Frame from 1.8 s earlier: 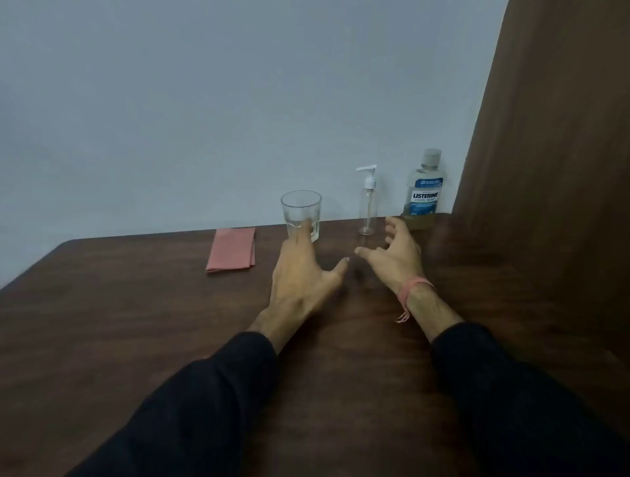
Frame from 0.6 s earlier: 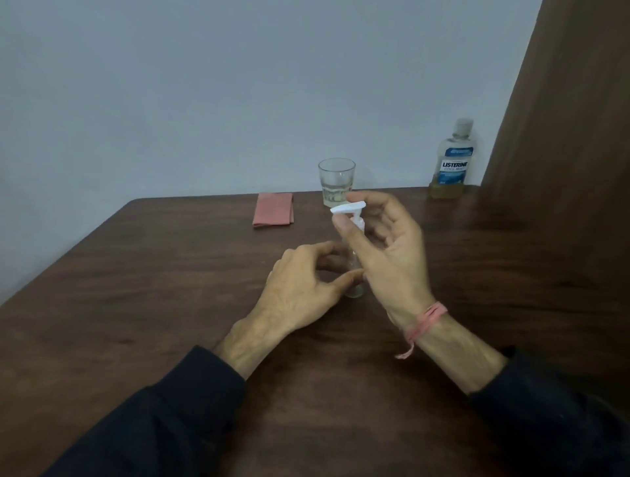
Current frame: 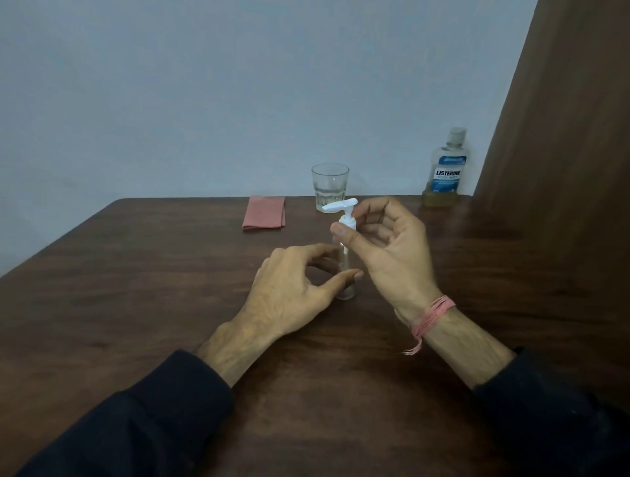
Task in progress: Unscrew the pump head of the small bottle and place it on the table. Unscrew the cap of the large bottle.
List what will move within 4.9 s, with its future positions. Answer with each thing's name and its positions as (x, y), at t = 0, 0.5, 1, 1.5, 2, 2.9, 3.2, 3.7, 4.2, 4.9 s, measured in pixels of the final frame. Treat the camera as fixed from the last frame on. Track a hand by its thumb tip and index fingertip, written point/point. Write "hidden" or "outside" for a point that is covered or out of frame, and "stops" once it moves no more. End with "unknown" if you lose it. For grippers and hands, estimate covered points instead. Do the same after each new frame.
small clear plastic bottle: (345, 266) (344, 265) (343, 267) (344, 267) (343, 267) (344, 263) (334, 256) stops
white pump head with tube: (346, 221) (346, 221) (345, 223) (346, 224) (346, 225) (426, 134) (411, 211) (391, 266) (391, 272) (382, 254)
left hand: (361, 268)/(342, 252) (360, 269)/(342, 253) (357, 269)/(344, 256) (356, 271)/(344, 257) (357, 272)/(344, 258) (359, 272)/(343, 264) (350, 265)/(333, 261) (352, 269)/(325, 243) (358, 275)/(316, 230) (497, 192)/(492, 169)
right hand: (335, 230)/(354, 216) (338, 230)/(349, 216) (353, 220)/(340, 211) (350, 231)/(342, 217) (349, 228)/(343, 215) (419, 148)/(416, 147) (403, 203)/(408, 206) (383, 264)/(393, 260) (374, 270)/(396, 257) (471, 189)/(482, 180)

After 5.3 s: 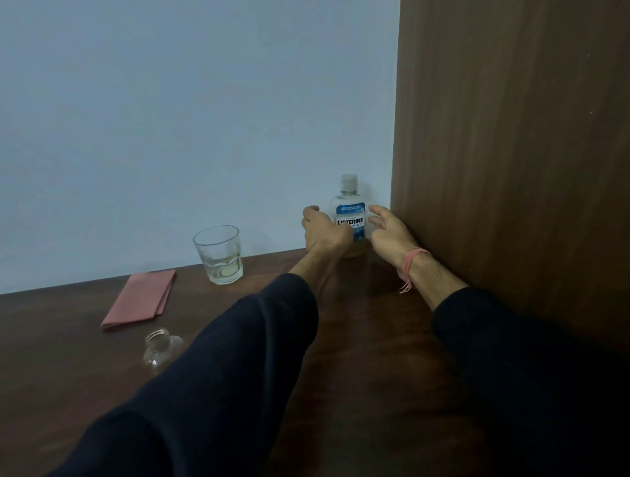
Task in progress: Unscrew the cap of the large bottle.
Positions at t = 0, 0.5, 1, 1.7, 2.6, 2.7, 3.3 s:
large Listerine bottle: (349, 220) (361, 255) (352, 359) (340, 371) (340, 367) (340, 369) (339, 362)
translucent bottle cap: (348, 183) (360, 209) (344, 303) hidden hidden hidden hidden
left hand: (343, 235)/(321, 215) (354, 270)/(345, 254) (334, 394)/(327, 343) (329, 397)/(317, 343) (315, 388)/(319, 341) (314, 390)/(319, 343) (339, 415)/(310, 320)
right hand: (371, 240)/(365, 212) (370, 268)/(366, 254) (361, 208)/(325, 228) (233, 226)/(242, 276) (229, 267)/(205, 307) unknown

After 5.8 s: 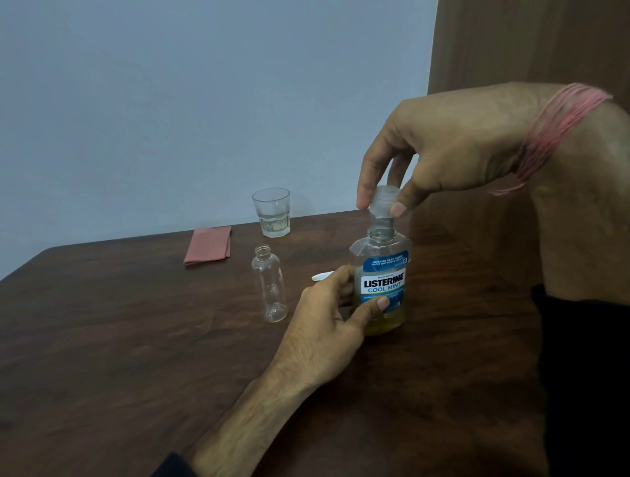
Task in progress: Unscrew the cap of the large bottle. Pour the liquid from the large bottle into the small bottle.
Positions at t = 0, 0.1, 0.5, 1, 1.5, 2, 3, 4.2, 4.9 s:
large Listerine bottle: (381, 280) (382, 279) (373, 271) (373, 270) (370, 272) (345, 256) (329, 240) (344, 241) (347, 237)
translucent bottle cap: (384, 202) (385, 183) (394, 221) (410, 267) hidden hidden (403, 274) stops
left hand: (381, 299)/(374, 271) (382, 299)/(376, 271) (371, 295)/(356, 255) (368, 294)/(340, 237) (289, 254)/(276, 232) (266, 252)/(260, 245) (292, 269)/(266, 249) (296, 271)/(270, 257) (296, 272)/(270, 258)
right hand: (378, 206)/(361, 203) (381, 199)/(361, 196) (382, 229)/(393, 217) (392, 281)/(404, 256) (363, 242)/(375, 206) (319, 237)/(338, 176) (306, 246)/(296, 198) (318, 252)/(296, 214) (323, 250)/(297, 215)

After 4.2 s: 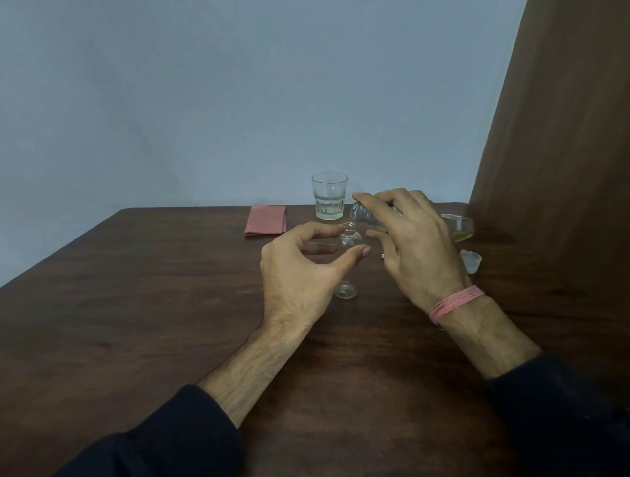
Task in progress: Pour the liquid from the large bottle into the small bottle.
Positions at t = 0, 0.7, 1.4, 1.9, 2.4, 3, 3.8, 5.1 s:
large Listerine bottle: (413, 222) (416, 219) (417, 216) (418, 213) stops
right hand: (383, 231)/(369, 192) (388, 230)/(370, 193) (388, 229)/(368, 191) (389, 228)/(367, 191) (393, 227)/(367, 190) stops

